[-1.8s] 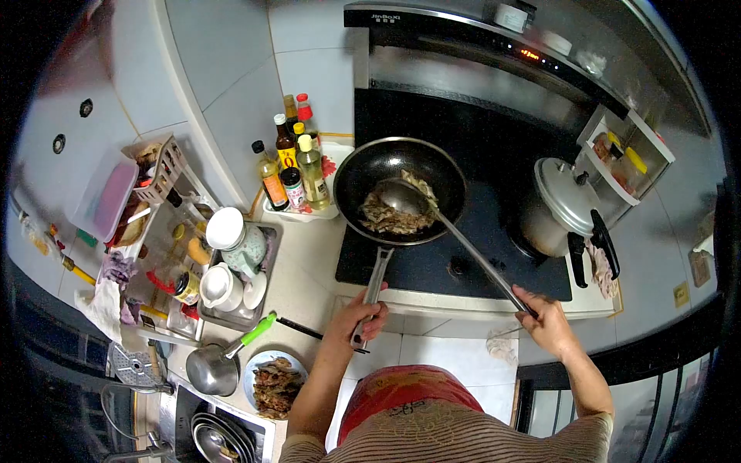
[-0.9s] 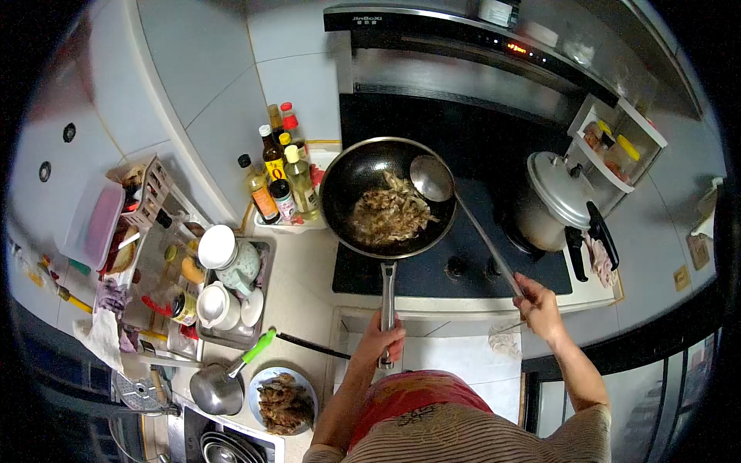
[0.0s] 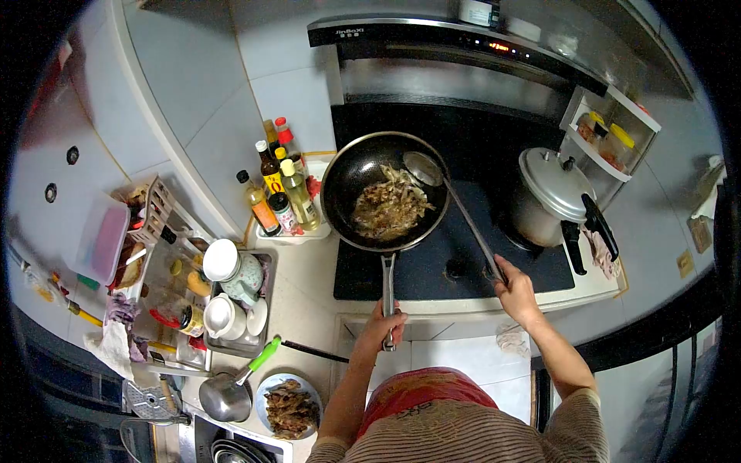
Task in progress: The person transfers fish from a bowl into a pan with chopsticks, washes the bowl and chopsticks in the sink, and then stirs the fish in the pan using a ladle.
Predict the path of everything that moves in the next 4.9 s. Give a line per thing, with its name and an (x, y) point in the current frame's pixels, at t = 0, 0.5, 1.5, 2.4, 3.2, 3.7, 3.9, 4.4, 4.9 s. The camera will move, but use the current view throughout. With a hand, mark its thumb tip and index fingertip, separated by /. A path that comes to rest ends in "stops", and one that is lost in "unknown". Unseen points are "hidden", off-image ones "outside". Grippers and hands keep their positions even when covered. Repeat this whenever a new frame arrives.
black frying pan with steel handle: (386, 192) (391, 193) (396, 192) (396, 190) (407, 188) (416, 189) (415, 190) (401, 189) (402, 191)
long steel ladle: (457, 201) (459, 213) (465, 218) (461, 212) (471, 213) (482, 216) (481, 216) (464, 208) (440, 222)
batch of small browned fish pieces: (391, 206) (394, 207) (400, 209) (401, 205) (411, 202) (412, 204) (412, 204) (408, 204) (399, 210)
left hand: (404, 318)/(397, 306) (412, 312)/(402, 300) (403, 318)/(394, 303) (405, 309)/(404, 302) (410, 303)/(410, 302) (403, 300)/(397, 296) (398, 299)/(396, 297) (387, 295)/(394, 294) (383, 295)/(393, 296)
right hand: (499, 283)/(498, 256) (486, 295)/(489, 265) (484, 305)/(488, 277) (481, 305)/(485, 275) (487, 308)/(492, 278) (488, 307)/(497, 280) (488, 307)/(496, 280) (479, 297)/(487, 270) (468, 317)/(472, 288)

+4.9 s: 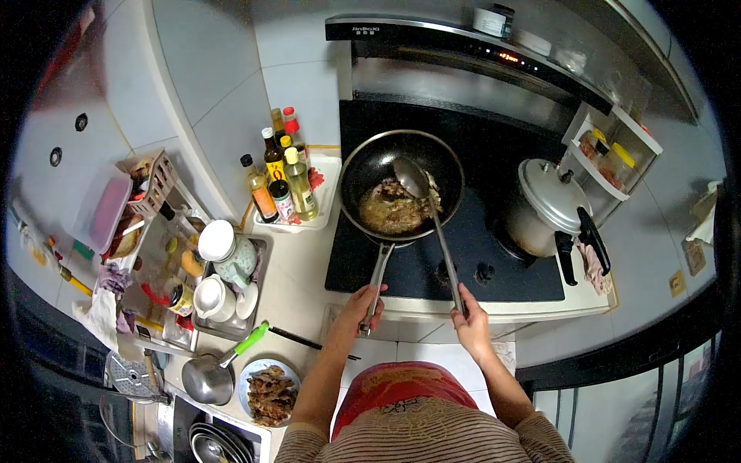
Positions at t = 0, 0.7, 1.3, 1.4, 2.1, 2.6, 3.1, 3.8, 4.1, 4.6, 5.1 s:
black frying pan with steel handle: (402, 186) (399, 186) (399, 186) (398, 187) (396, 186) (394, 187) (394, 186) (398, 185) (410, 185) (415, 189) (419, 189)
long steel ladle: (437, 220) (455, 219) (457, 217) (457, 218) (450, 209) (464, 212) (457, 215) (460, 224) (466, 223) (464, 227) (461, 232)
batch of small browned fish pieces: (397, 205) (400, 202) (401, 200) (401, 199) (399, 200) (400, 200) (397, 200) (402, 197) (413, 200) stops
left hand: (374, 287)/(385, 289) (376, 287)/(381, 292) (374, 287)/(377, 292) (373, 287)/(377, 292) (373, 288)/(378, 293) (381, 290)/(381, 293) (384, 294)/(382, 296) (388, 289)/(390, 286) (396, 279)/(398, 278) (384, 281)/(384, 280) (390, 285)/(389, 280)
right hand: (457, 315)/(463, 288) (465, 314)/(473, 288) (464, 310)/(474, 284) (466, 308)/(475, 282) (472, 298)/(477, 271) (481, 295)/(488, 270) (471, 303)/(480, 274) (459, 306)/(467, 283) (466, 305)/(473, 283) (466, 305)/(471, 281) (463, 300)/(469, 278)

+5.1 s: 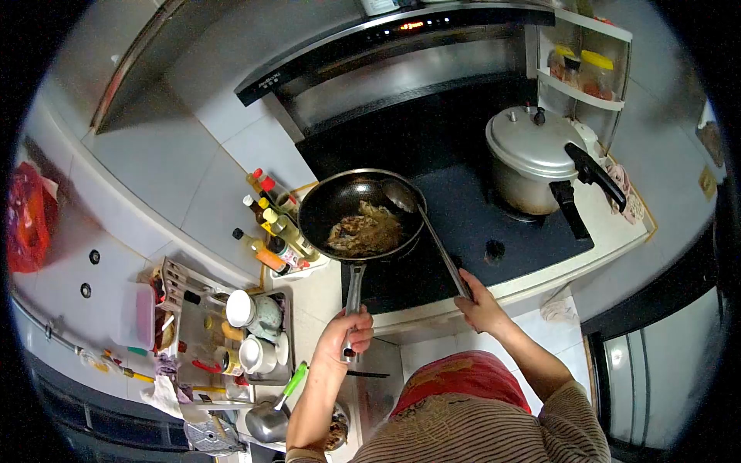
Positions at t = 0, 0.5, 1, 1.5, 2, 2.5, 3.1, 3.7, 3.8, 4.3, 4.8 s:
black frying pan with steel handle: (362, 216) (336, 226) (325, 228) (322, 233) (328, 233) stops
long steel ladle: (434, 233) (425, 229) (418, 227) (409, 224) (404, 222) (402, 215) (381, 214) (403, 202) (405, 203) (413, 206) (421, 203)
batch of small browned fish pieces: (364, 230) (338, 241) (329, 242) (327, 247) (331, 248) (333, 247) (355, 237) stops
left hand: (364, 316)/(362, 311) (365, 309)/(358, 315) (363, 307)/(354, 313) (367, 309)/(357, 316) (375, 305)/(365, 315) (378, 306)/(368, 317) (382, 307)/(371, 318) (376, 304)/(368, 319) (375, 304)/(368, 319) (382, 307)/(374, 314) (381, 310)/(371, 316)
right hand: (456, 302)/(460, 275) (460, 296)/(462, 267) (456, 296)/(459, 265) (448, 275)/(449, 250) (448, 266)/(446, 243) (447, 267)/(444, 236) (462, 246)/(433, 224) (490, 232)/(462, 209) (485, 236)/(459, 211) (505, 228)/(472, 209) (506, 246)/(484, 216)

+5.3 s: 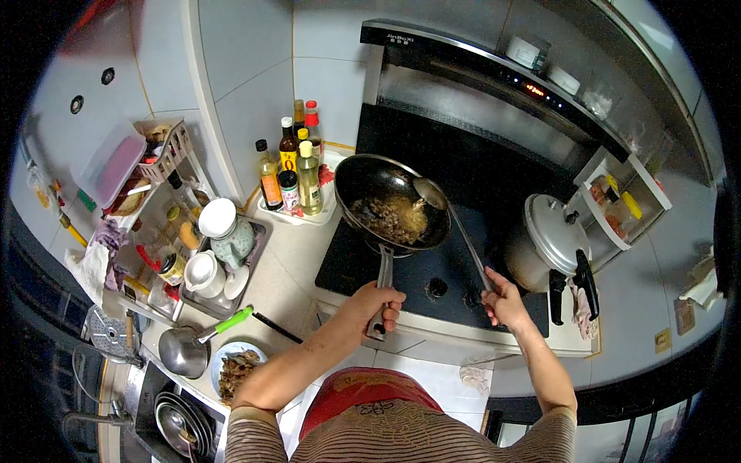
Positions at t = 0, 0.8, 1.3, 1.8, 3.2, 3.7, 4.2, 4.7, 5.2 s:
long steel ladle: (460, 228) (451, 229) (449, 224) (448, 228) (416, 230) (421, 224) (416, 224) (408, 230) (436, 230)
left hand: (404, 297)/(391, 300) (394, 304)/(386, 308) (399, 304)/(390, 303) (401, 301)/(395, 302) (380, 313)/(376, 308) (382, 313)/(374, 312) (380, 315)/(374, 315) (382, 313)/(375, 315) (392, 305)/(385, 306)
right hand: (485, 297)/(487, 269) (473, 296)/(476, 269) (469, 289)/(473, 264) (467, 296)/(471, 270) (448, 321)/(452, 291) (448, 316)/(454, 288) (450, 316)/(454, 287) (445, 320)/(449, 292) (476, 322)/(478, 294)

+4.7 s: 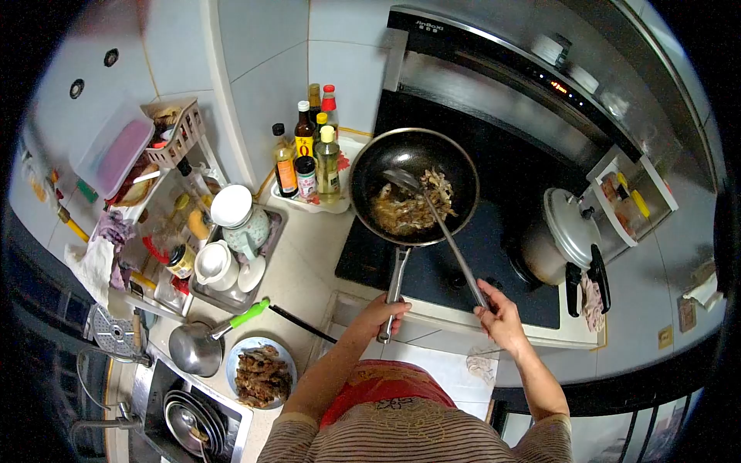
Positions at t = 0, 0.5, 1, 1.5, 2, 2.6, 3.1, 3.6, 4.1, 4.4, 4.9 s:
long steel ladle: (440, 221) (468, 222) (482, 248) (455, 228) (462, 213) (479, 221) (457, 233) (484, 224) (491, 223) (496, 218) (482, 203)
left hand: (410, 305)/(402, 307) (422, 297)/(413, 298) (430, 286)/(423, 288) (430, 286)/(423, 288) (430, 285)/(422, 292) (431, 286)/(421, 288) (430, 287)/(422, 288) (425, 292)/(415, 291) (424, 297)/(414, 295) (419, 303)/(410, 299) (416, 304)/(409, 300)
right hand: (476, 311)/(479, 284) (506, 314)/(507, 286) (553, 327)/(548, 297) (500, 302)/(496, 275) (498, 289)/(499, 263) (518, 305)/(518, 278) (512, 314)/(509, 288) (522, 312)/(523, 284) (528, 311)/(529, 284) (520, 302)/(523, 273) (506, 289)/(510, 260)

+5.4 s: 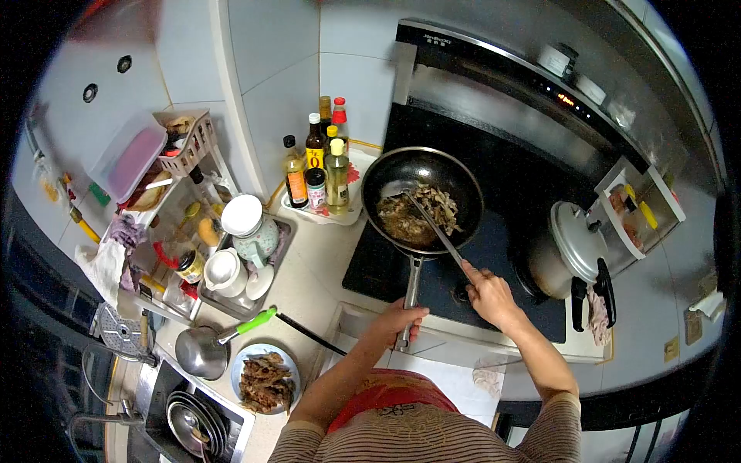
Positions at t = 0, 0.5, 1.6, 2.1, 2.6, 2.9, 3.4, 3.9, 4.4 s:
black frying pan with steel handle: (421, 201) (423, 202) (428, 201) (428, 202) (428, 202) (427, 201) (428, 200) (431, 200) (438, 198)
long steel ladle: (432, 225) (455, 227) (471, 210) (456, 213) (458, 215) (457, 226) (455, 240) (460, 227) (493, 228)
batch of small browned fish pieces: (419, 213) (424, 222) (427, 212) (425, 215) (425, 215) (428, 220) (434, 219) (428, 217) (438, 215)
left hand: (428, 311)/(419, 310) (430, 309)/(420, 308) (428, 300)/(423, 308) (435, 297)/(428, 302) (436, 298)/(427, 303) (435, 299)/(426, 303) (432, 301)/(425, 304) (434, 298)/(427, 302) (431, 297)/(428, 295)
right hand: (476, 292)/(469, 265) (515, 301)/(503, 271) (495, 278)/(496, 254) (494, 267)/(491, 245) (499, 263)/(495, 245) (515, 290)/(508, 268) (505, 308)/(501, 285) (496, 299)/(496, 276) (515, 312)/(517, 285)

